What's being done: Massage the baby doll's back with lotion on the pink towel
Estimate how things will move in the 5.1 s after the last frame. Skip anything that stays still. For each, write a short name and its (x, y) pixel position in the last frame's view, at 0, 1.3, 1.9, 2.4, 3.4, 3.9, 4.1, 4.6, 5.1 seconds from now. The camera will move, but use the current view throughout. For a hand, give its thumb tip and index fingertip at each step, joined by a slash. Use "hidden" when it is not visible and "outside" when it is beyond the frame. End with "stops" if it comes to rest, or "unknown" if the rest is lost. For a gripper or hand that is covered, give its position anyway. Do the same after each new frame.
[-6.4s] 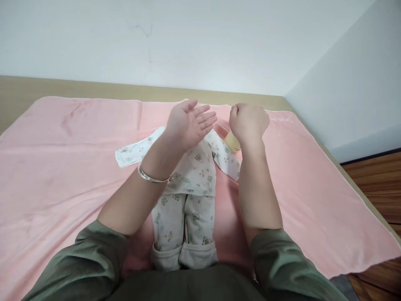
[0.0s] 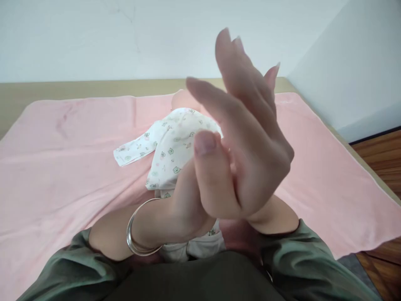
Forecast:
baby doll in white patterned pajamas: (175, 159) (175, 159) (184, 167) stops

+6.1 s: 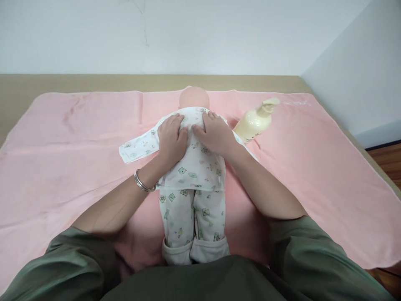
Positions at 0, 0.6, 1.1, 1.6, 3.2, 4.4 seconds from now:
left hand: (183, 126)/(184, 116) (187, 129)/(184, 115) (193, 135)/(189, 120) unknown
right hand: (195, 123)/(201, 116) (195, 127)/(200, 122) (199, 122)/(204, 113) (192, 130)/(193, 119) (195, 135)/(196, 121) (195, 128)/(198, 112)

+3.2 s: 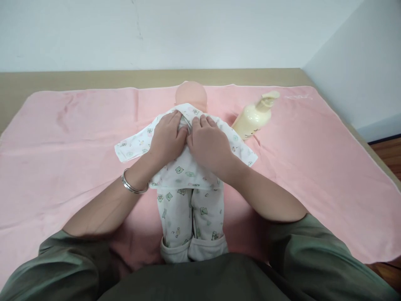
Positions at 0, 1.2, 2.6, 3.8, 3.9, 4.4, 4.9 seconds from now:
right hand: (192, 132)/(194, 118) (192, 125)/(195, 108) (191, 125)/(194, 109) (191, 131)/(190, 118) (195, 124)/(193, 120) (193, 130)/(195, 114) (198, 115)/(196, 117)

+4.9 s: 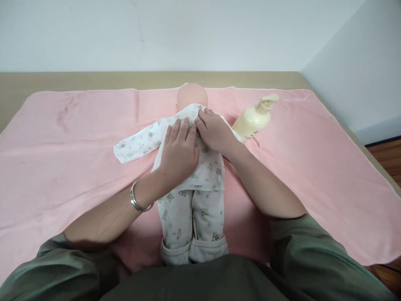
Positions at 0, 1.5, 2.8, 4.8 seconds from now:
left hand: (192, 144)/(194, 123) (183, 129)/(182, 113) (182, 128)/(182, 113) (179, 119)/(183, 109)
right hand: (199, 117)/(196, 118) (194, 127)/(194, 110) (194, 125)/(189, 113) (188, 140)/(184, 118)

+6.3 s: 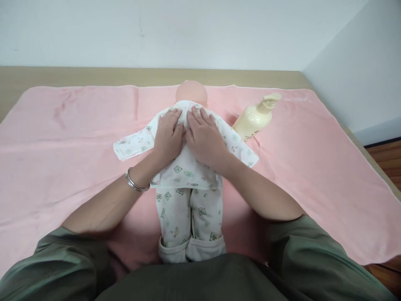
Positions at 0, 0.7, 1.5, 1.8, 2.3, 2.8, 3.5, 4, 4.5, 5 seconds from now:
left hand: (181, 123)/(185, 110) (185, 132)/(190, 115) (184, 131)/(187, 113) (182, 125)/(182, 111) (178, 121)/(181, 107) (182, 128)/(185, 111) (181, 125)/(180, 110) (183, 131)/(185, 112) (187, 135)/(188, 115) (180, 125)/(182, 111)
right hand: (188, 130)/(187, 112) (192, 127)/(190, 108) (190, 128)/(194, 111) (190, 130)/(191, 112) (185, 137)/(186, 117) (190, 128)/(195, 110) (190, 126)/(193, 107) (190, 128)/(192, 108) (193, 121)/(200, 105) (187, 132)/(189, 115)

